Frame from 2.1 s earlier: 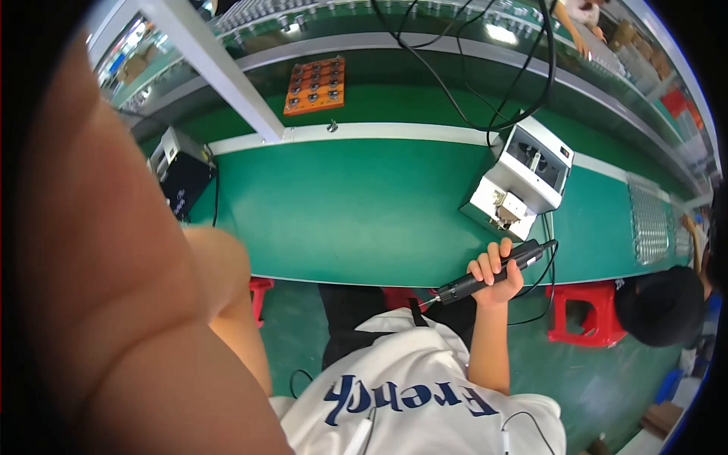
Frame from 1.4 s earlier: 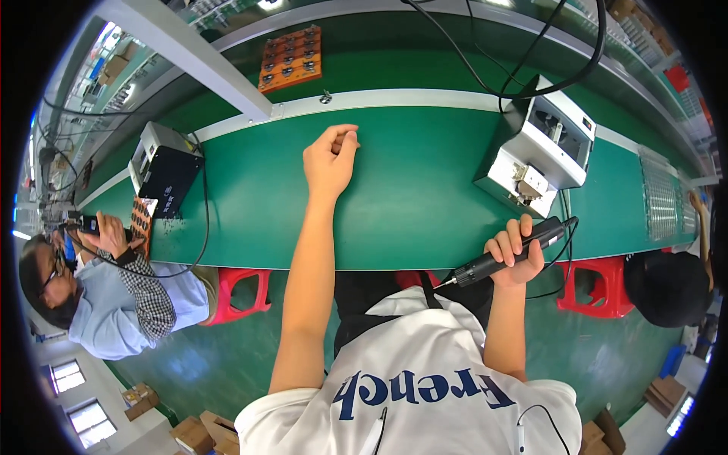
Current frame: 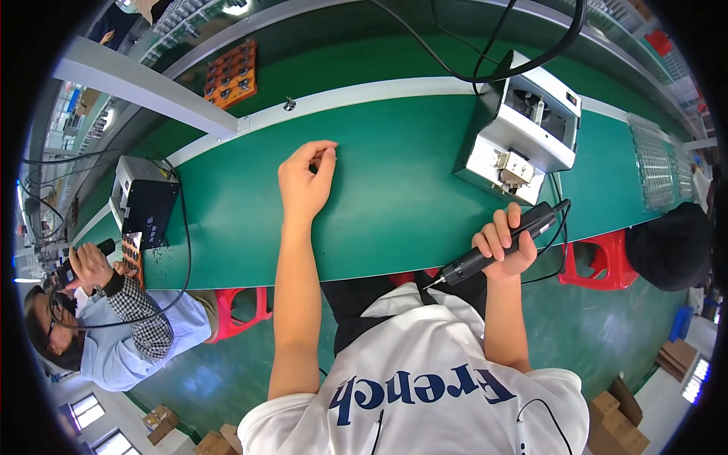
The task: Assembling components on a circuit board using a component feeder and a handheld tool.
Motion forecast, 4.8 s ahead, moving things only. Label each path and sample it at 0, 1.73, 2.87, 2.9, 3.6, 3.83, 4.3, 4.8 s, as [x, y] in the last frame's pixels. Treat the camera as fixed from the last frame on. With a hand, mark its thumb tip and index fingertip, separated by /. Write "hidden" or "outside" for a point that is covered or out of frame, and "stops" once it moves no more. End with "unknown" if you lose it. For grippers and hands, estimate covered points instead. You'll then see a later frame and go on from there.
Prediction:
left hand: [330, 150]/[332, 146] [197, 111]/[210, 40] [369, 139]/[371, 133] stops

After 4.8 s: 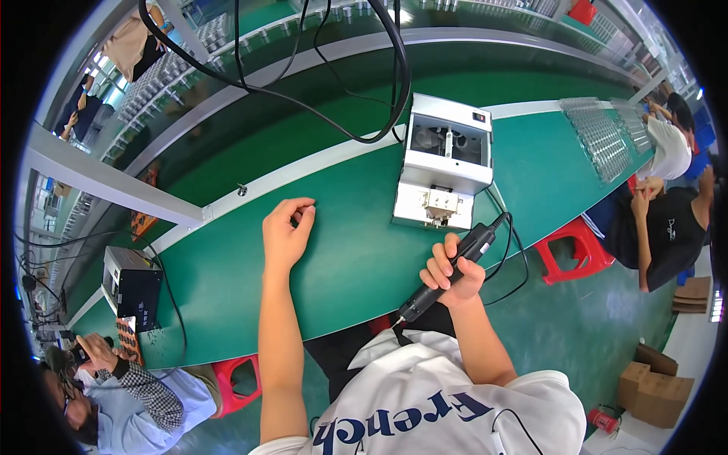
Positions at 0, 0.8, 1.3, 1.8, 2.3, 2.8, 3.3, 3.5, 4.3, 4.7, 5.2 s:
black electric screwdriver: [448, 273] [497, 256] [511, 203] [526, 198] [510, 154] [506, 163] stops
silver screw feeder machine: [445, 163] [445, 163] [445, 163] [445, 163] [445, 163] [445, 163] [440, 161] [456, 142] [443, 175] stops
left hand: [311, 208]/[310, 203] [304, 207]/[305, 203] [298, 205]/[299, 201] [303, 204]/[303, 200] [303, 203]/[304, 199] [327, 204]/[322, 189] [420, 161]/[402, 129] [432, 131]/[412, 100] [418, 176]/[397, 142] [416, 181]/[398, 148] [410, 183]/[396, 154]
right hand: [465, 260]/[454, 255] [522, 230]/[493, 237] [518, 161]/[487, 160] [523, 154]/[509, 164] [486, 135]/[496, 130] [485, 130]/[492, 113] [489, 156]/[460, 146] [508, 131]/[476, 116] [495, 166]/[465, 154] [495, 176]/[476, 166] [434, 248]/[437, 246]

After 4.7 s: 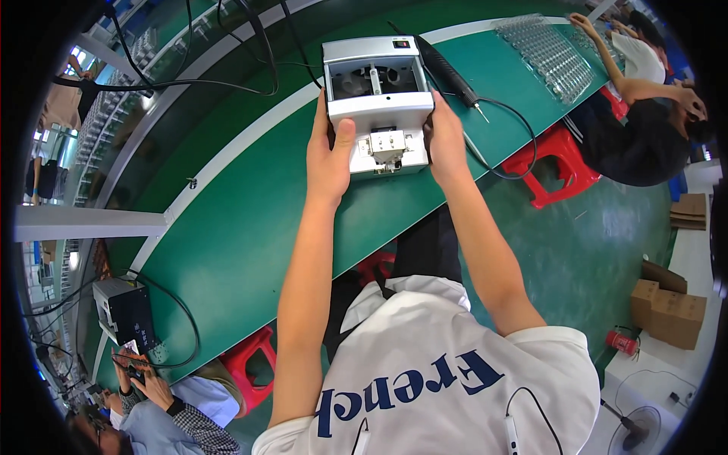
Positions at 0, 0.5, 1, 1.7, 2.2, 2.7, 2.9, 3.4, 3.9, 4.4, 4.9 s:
tiny black screw: hidden hidden hidden hidden [389, 197] [393, 209] [395, 214] [400, 226] [397, 158] [392, 72] hidden
right hand: [440, 96]/[418, 91] [395, 186]/[397, 184] [395, 188]/[396, 184] [403, 204]/[398, 185] [406, 225]/[396, 199] [413, 235]/[402, 213] [416, 231]/[406, 220] [413, 231]/[409, 225] [408, 222]/[403, 219] [410, 72]/[409, 65] [441, 88]/[440, 81]

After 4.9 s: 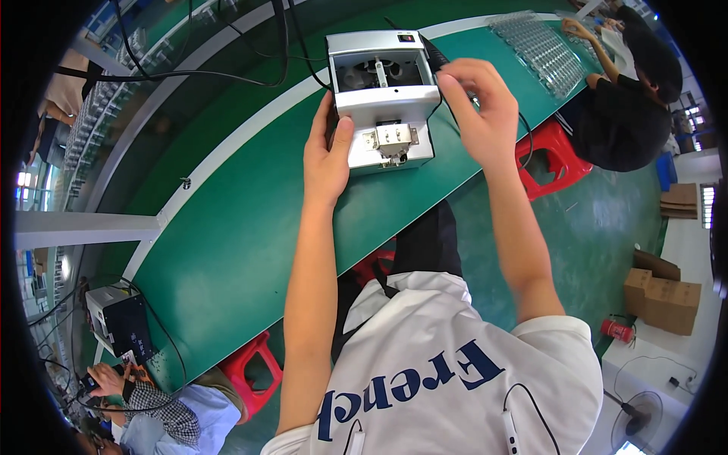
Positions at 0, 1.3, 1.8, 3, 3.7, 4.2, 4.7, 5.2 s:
silver screw feeder machine: [383, 99] [379, 101] [379, 101] [379, 101] [377, 118] [396, 114] [392, 99] [380, 102]
left hand: [349, 117]/[328, 96] [358, 132]/[329, 101] unknown
right hand: [445, 82]/[443, 74] [419, 154]/[426, 124] [418, 155]/[426, 124] [418, 155]/[425, 124] [416, 169]/[429, 137] [428, 178]/[437, 158] [426, 175]/[434, 153] [416, 169]/[425, 135]

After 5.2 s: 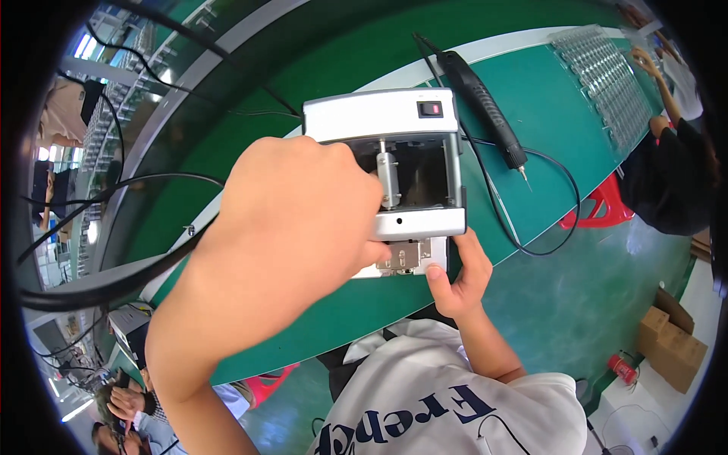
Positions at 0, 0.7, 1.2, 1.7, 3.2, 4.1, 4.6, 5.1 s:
silver screw feeder machine: [392, 182] [376, 188] [377, 184] [380, 184] [382, 186] [437, 193] [427, 184] [421, 182]
left hand: [360, 260]/[336, 217] [342, 249]/[314, 221] [343, 250]/[312, 220] [345, 255]/[309, 227] [346, 264]/[325, 226] [326, 248]/[340, 219] [313, 247]/[351, 215] [322, 239]/[352, 205]

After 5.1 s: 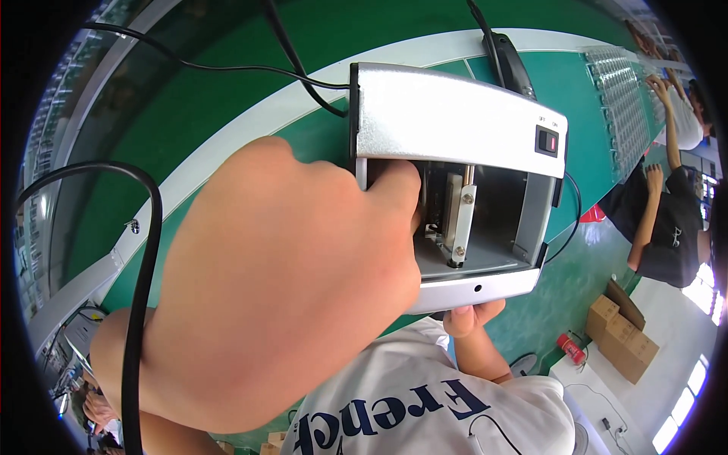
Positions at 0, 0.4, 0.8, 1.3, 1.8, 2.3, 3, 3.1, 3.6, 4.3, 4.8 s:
silver screw feeder machine: [457, 191] [461, 193] [451, 191] [460, 190] [455, 191] [471, 189] [439, 202] [436, 201] [442, 194] [437, 192] [446, 193]
left hand: [350, 279]/[395, 232] [350, 277]/[391, 240] [352, 263]/[391, 231] [366, 233]/[405, 210] [363, 223]/[418, 189] [345, 217]/[375, 193] [356, 227]/[378, 201] [359, 228]/[382, 202] [356, 226]/[383, 197] [323, 242]/[359, 204] [433, 289]/[481, 194]
right hand: [452, 298]/[467, 266] [458, 300]/[466, 270] [451, 299]/[465, 266] [458, 303]/[470, 267] [451, 305]/[476, 264] [467, 266]/[479, 261] [446, 295]/[478, 270] [446, 297]/[483, 267] [443, 301]/[478, 270] [449, 303]/[470, 261] [445, 295]/[464, 249]

